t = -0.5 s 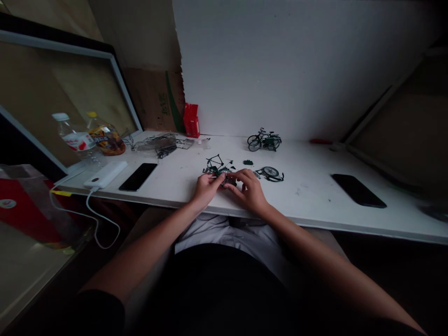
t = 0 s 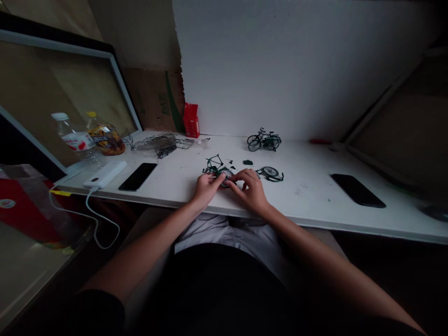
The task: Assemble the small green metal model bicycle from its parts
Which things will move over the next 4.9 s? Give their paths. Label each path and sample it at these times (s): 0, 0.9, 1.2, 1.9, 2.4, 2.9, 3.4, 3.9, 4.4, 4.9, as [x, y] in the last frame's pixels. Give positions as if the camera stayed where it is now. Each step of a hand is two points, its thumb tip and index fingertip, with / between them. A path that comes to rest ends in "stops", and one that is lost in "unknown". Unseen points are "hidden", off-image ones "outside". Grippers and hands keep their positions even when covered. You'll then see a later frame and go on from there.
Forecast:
green model bicycle frame with front wheel: [218, 170] [218, 169] [218, 169] [224, 168] [223, 169] [223, 168] [223, 167] [224, 168] [225, 169] [230, 171]
left hand: [226, 173]/[224, 176] [228, 174]/[225, 177] [228, 175]/[225, 177] [233, 185]/[229, 179] [234, 183]/[227, 176] [234, 184]/[227, 176] [233, 182]/[224, 175] [231, 183]/[225, 175] stops
right hand: [229, 182]/[230, 180] [231, 181]/[231, 183] [231, 182]/[230, 184] [234, 180]/[235, 182] [237, 174]/[236, 178] [235, 177]/[233, 179] stops

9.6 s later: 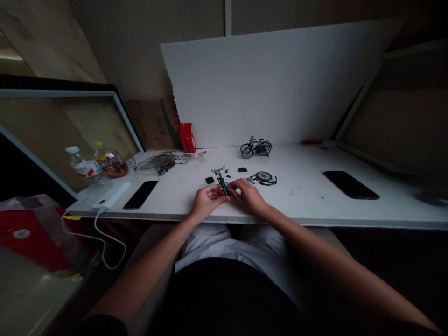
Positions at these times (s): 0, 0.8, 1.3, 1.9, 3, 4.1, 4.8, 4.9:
left hand: [229, 199]/[223, 187] [231, 202]/[222, 189] [230, 199]/[223, 187] [230, 197]/[225, 188] [229, 200]/[225, 191] [222, 189]/[217, 182] stops

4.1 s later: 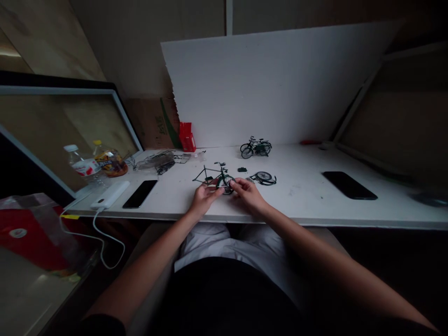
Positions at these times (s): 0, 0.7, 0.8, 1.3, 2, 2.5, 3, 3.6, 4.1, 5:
left hand: [222, 188]/[217, 181] [220, 187]/[219, 184] [220, 188]/[218, 184] [219, 188]/[219, 183] [219, 186]/[222, 186] [222, 192]/[221, 181] [224, 195]/[221, 180] [225, 196]/[221, 180] [226, 200]/[220, 183] [221, 194]/[221, 180]
right hand: [230, 182]/[229, 186] [233, 182]/[229, 185] [230, 186]/[226, 188] [225, 194]/[224, 195] [227, 192]/[226, 193] [227, 191]/[226, 191] [226, 191]/[226, 190] [226, 189]/[224, 192] [227, 191]/[227, 197] [229, 185]/[227, 191]

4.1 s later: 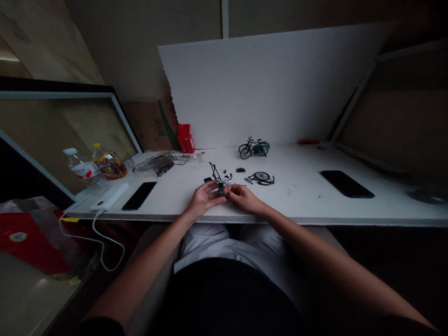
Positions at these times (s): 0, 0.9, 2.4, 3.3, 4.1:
left hand: [224, 200]/[219, 183] [219, 195]/[219, 181] [214, 183]/[217, 184] [216, 185]/[219, 185] [220, 188]/[219, 188]
right hand: [225, 191]/[226, 198] [227, 186]/[225, 191] [228, 194]/[225, 194] [241, 178]/[236, 176] [234, 189]/[233, 187]

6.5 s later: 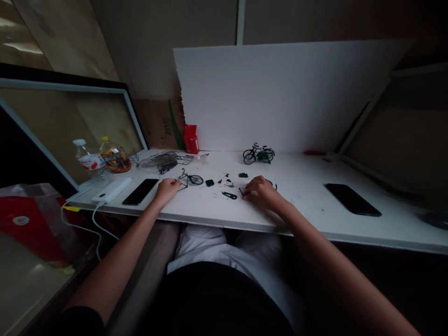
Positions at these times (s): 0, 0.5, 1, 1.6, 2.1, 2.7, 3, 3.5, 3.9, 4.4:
small dark wire bicycle stand: [242, 192] [234, 187] [223, 202] [218, 199] [224, 201] [220, 201] [221, 201] [218, 202] [219, 192] hidden
left hand: [180, 182]/[180, 188] [204, 182]/[203, 184] [224, 194]/[224, 194] [222, 190]/[223, 190] [224, 195]/[224, 191] [223, 193]/[222, 191] [225, 196]/[223, 192] [226, 197]/[222, 194] [223, 193]/[223, 189] [226, 196]/[225, 197]
right hand: [245, 196]/[244, 195] [240, 192]/[236, 195] [227, 201]/[223, 204] [267, 180]/[264, 183] [243, 190]/[241, 192] [240, 188]/[241, 190] [241, 190]/[240, 191] [236, 189]/[233, 191] [228, 189]/[226, 193] [226, 191]/[224, 193]

